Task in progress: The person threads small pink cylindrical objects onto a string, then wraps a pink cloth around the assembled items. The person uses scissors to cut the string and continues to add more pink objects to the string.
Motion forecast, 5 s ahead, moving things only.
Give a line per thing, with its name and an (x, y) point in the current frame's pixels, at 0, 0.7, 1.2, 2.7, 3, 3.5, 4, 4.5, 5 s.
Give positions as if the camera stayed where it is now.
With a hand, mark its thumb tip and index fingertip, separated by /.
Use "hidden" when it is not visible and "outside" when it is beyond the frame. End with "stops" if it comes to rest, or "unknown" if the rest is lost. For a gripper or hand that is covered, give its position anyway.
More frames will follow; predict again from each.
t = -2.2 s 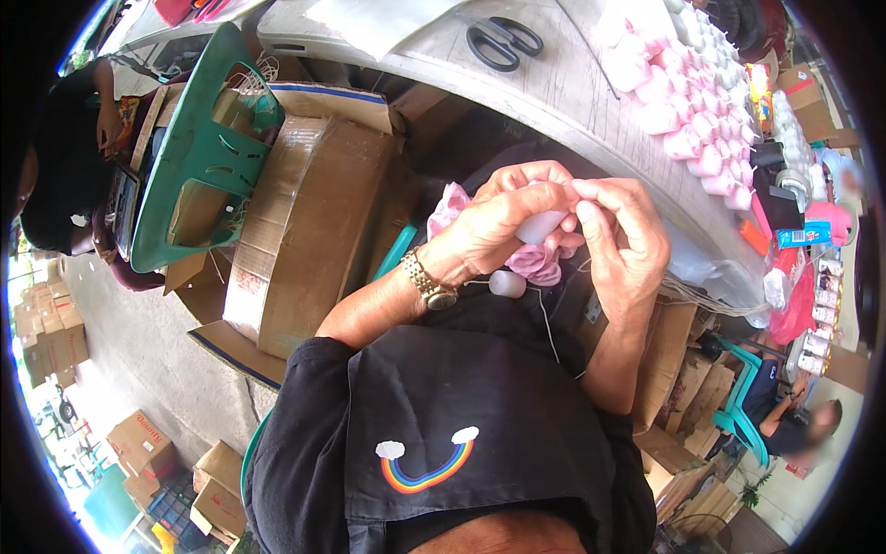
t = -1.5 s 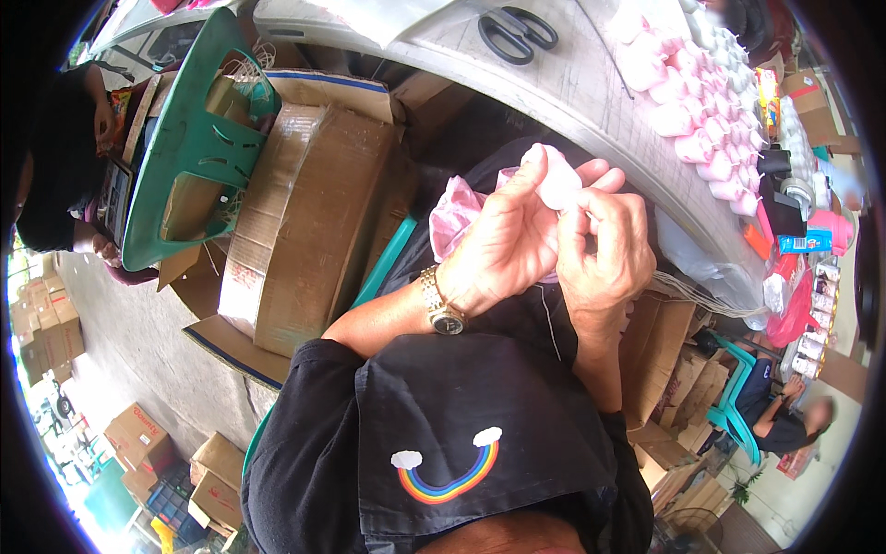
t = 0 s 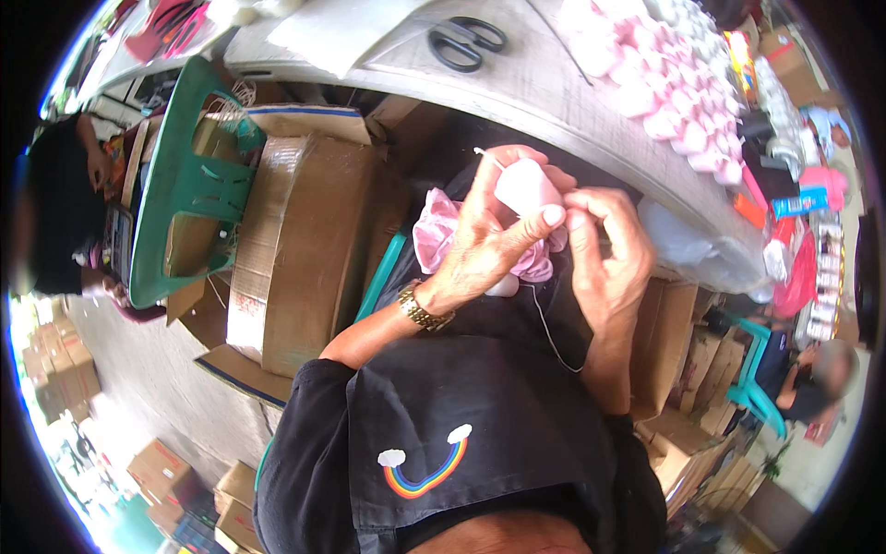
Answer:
pink cloth: (450, 230) (450, 230) (450, 230) (509, 166) (510, 227) (497, 213) (525, 217) (534, 218) (529, 225)
white string: (548, 332) (613, 346) (477, 316) (562, 338) (560, 334) (549, 326) (530, 325) (533, 323) (539, 323)
pink cylindrical candle: (526, 188) (517, 284) (517, 286) (485, 288) stops
pink cylindrical candle: hidden hidden hidden (678, 287) (606, 259) (542, 223) hidden hidden hidden
left hand: (560, 215)/(543, 160) (514, 301)/(550, 281) (535, 281)/(548, 278) (472, 173)/(514, 139) (526, 272)/(546, 219) (514, 249)/(514, 199) (535, 224)/(540, 188) (529, 221)/(533, 189) (527, 229)/(532, 193)
right hand: (576, 206)/(579, 193) (783, 445)/(780, 446) (606, 320)/(612, 319) (675, 293)/(679, 282) (588, 274)/(616, 230) (547, 266)/(556, 222) (535, 246)/(557, 211) (539, 221)/(566, 183) (558, 215)/(569, 178)

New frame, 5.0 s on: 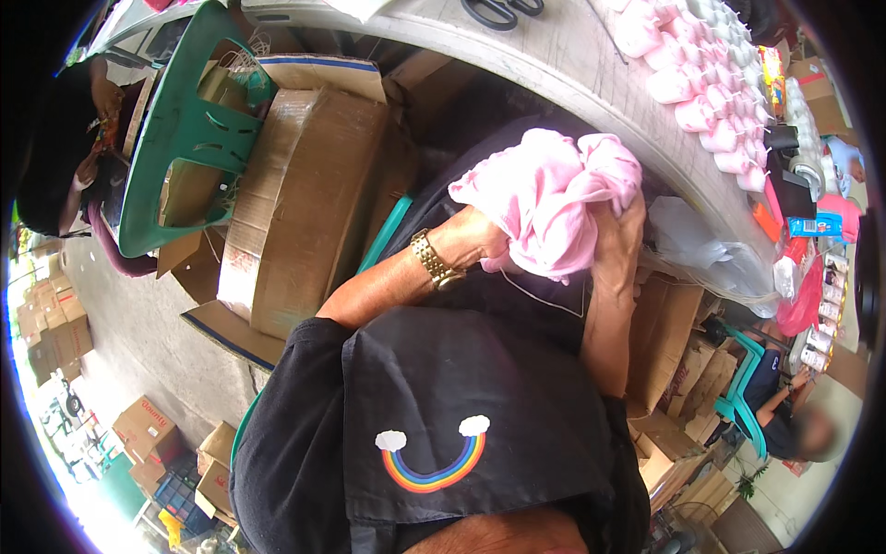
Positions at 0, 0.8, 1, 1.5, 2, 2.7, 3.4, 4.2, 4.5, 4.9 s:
pink cloth: (548, 197) (513, 177) (525, 202) stops
white string: (547, 303) (545, 303) (548, 305) (546, 304) (540, 302) (534, 293) (539, 293) (553, 303) (558, 310) (637, 250)
pink cylindrical candle: hidden (570, 195) (566, 203) (587, 209) (541, 151) (542, 155) (543, 157) (553, 162) (567, 179) (556, 244)
left hand: (544, 203)/(552, 167) (520, 191)/(519, 168) (487, 172)/(498, 152) (574, 239)/(603, 165) (512, 131)/(562, 135) (510, 147)/(559, 134) (536, 174)/(547, 122) (564, 195)/(565, 121) (577, 217)/(588, 134) (533, 265)/(588, 223)
right hand: (579, 191)/(593, 155) (589, 192)/(563, 173) (572, 205)/(575, 179) (618, 241)/(622, 180) (600, 207)/(605, 160) (577, 190)/(582, 186) (583, 197)/(587, 174) (582, 211)/(586, 199) (612, 204)/(624, 192) (722, 265)/(716, 252)

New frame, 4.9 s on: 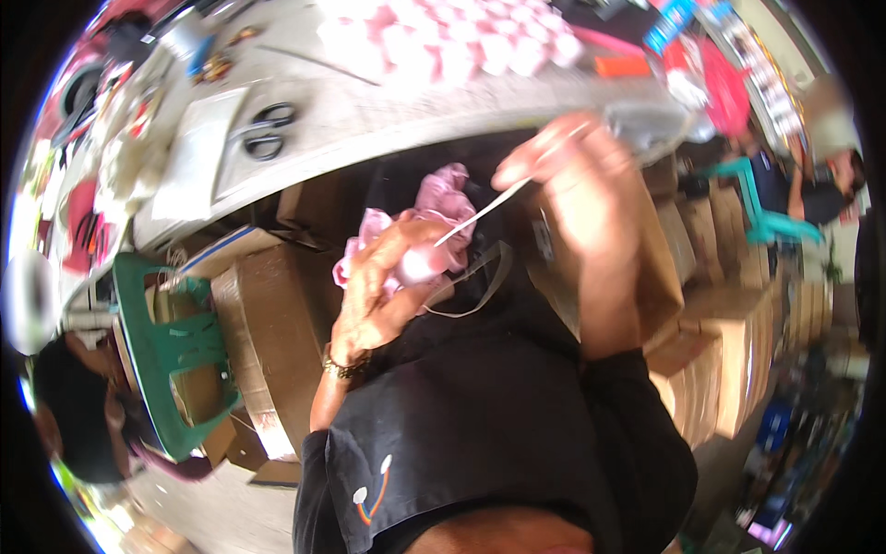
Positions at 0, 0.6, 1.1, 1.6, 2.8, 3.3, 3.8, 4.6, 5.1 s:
pink cloth: (422, 219) (422, 219) (411, 251) (404, 236) (411, 238) (379, 239) (397, 233) (396, 227) (324, 299)
white string: (478, 216) (524, 297) (530, 314) (543, 290) (509, 302) (481, 190) (476, 307) (508, 263) (530, 247)
pink cylindrical candle: (424, 263) (442, 297) (456, 293) stops
pink cylindrical candle: hidden hidden hidden hidden (434, 220) (354, 215) hidden hidden (321, 316)
left hand: (420, 292)/(435, 228) (432, 303)/(448, 282) (348, 250)/(344, 251) (334, 220)/(352, 237) (405, 255)/(410, 210) (338, 229)/(351, 190) (399, 205)/(384, 168) (404, 209)/(395, 198) (307, 311)/(287, 273)
right hand: (565, 153)/(550, 149) (621, 212)/(626, 209) (556, 229)/(563, 228) (576, 208)/(575, 219) (420, 188)/(444, 220) (432, 248)/(413, 227) (381, 233)/(389, 198) (397, 255)/(397, 232) (626, 185)/(611, 157)

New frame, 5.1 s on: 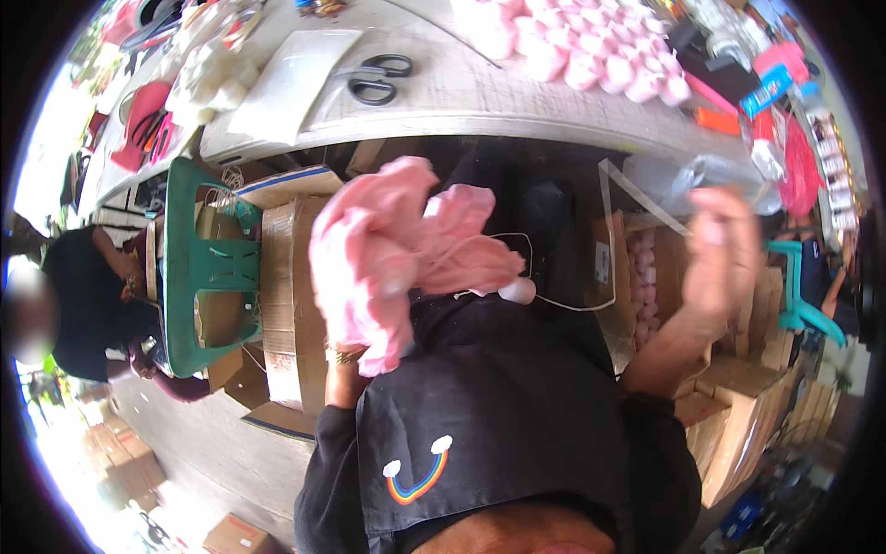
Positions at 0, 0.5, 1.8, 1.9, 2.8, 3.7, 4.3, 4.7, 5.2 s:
pink cloth: (395, 256) (211, 327) (338, 273) (349, 268) (474, 235) (402, 256) stops
white string: (609, 263) hidden (644, 328) (641, 323) (591, 329) (578, 307) (571, 308) (563, 328) (551, 332)
pink cylindrical candle: (393, 271) hidden (314, 332) (326, 328) (531, 204) (492, 219) (495, 221) (477, 180) (489, 174)
left hand: (382, 262)/(368, 220) (346, 230)/(334, 213) (409, 210)/(396, 204) (400, 212)/(393, 207) (491, 186)/(507, 165) (507, 223)/(501, 188) (482, 192)/(493, 197) (420, 161)/(475, 149) (422, 161)/(475, 147)

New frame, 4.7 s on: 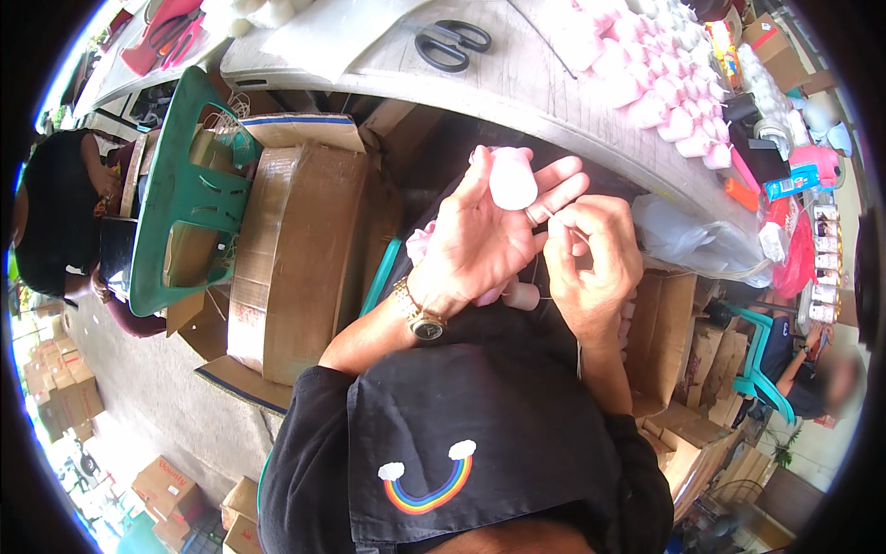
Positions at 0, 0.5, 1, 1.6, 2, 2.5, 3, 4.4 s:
white string: (579, 353) (568, 355) (567, 345) (569, 297) (571, 327) (568, 327) (554, 314) (512, 344)
pink cylindrical candle: (511, 179) (523, 178) (513, 172) (521, 178) (512, 172) (523, 186) (531, 192) (563, 314)
left hand: (474, 144)/(540, 152) (479, 145)/(539, 149) (470, 155)/(524, 138) (505, 172)/(524, 138) (494, 168)/(519, 131) (517, 182)/(532, 144) (556, 207)/(541, 155) (409, 209)/(402, 205)
right hand: (556, 219)/(563, 213) (547, 206)/(557, 198) (540, 206)/(542, 195) (551, 228)/(551, 200) (549, 217)/(551, 208) (544, 213)/(543, 209) (580, 193)/(578, 181) (596, 291)/(602, 290)

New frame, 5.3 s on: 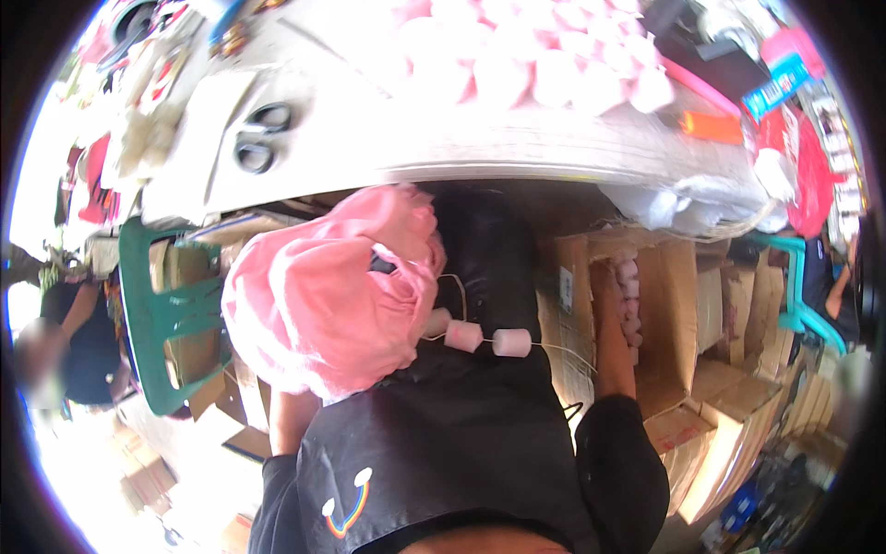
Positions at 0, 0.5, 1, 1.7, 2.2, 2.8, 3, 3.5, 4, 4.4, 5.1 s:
pink cloth: (335, 291) (345, 316) (308, 312) (287, 314) (265, 327) (307, 330) (297, 323) (360, 295) (272, 333) stops
white string: (565, 353) (544, 384) (526, 300) hidden hidden hidden hidden (464, 334) (462, 341) (438, 289) (390, 272)
pink cylindrical candle: hidden (556, 254) (338, 275) hidden hidden (399, 307) (401, 292) (454, 252) (428, 274) (399, 303) hidden
left hand: (299, 264)/(307, 233) (377, 311)/(382, 259) (338, 334)/(335, 274) (371, 279)/(351, 232) (396, 285)/(349, 225) (391, 299)/(391, 256) (406, 287)/(410, 262) (365, 267)/(360, 256) (427, 302)/(410, 249) (429, 304)/(422, 277) (377, 272)/(392, 281)
right hand: (599, 253)/(603, 249) (551, 271)/(571, 230) (430, 311)/(417, 293) (323, 303)/(335, 281) (316, 320)/(294, 260) (409, 248)/(414, 211) (430, 304)/(407, 239) (479, 215)/(424, 254) (472, 218)/(419, 262) (439, 252)/(415, 207) (404, 282)/(395, 276)

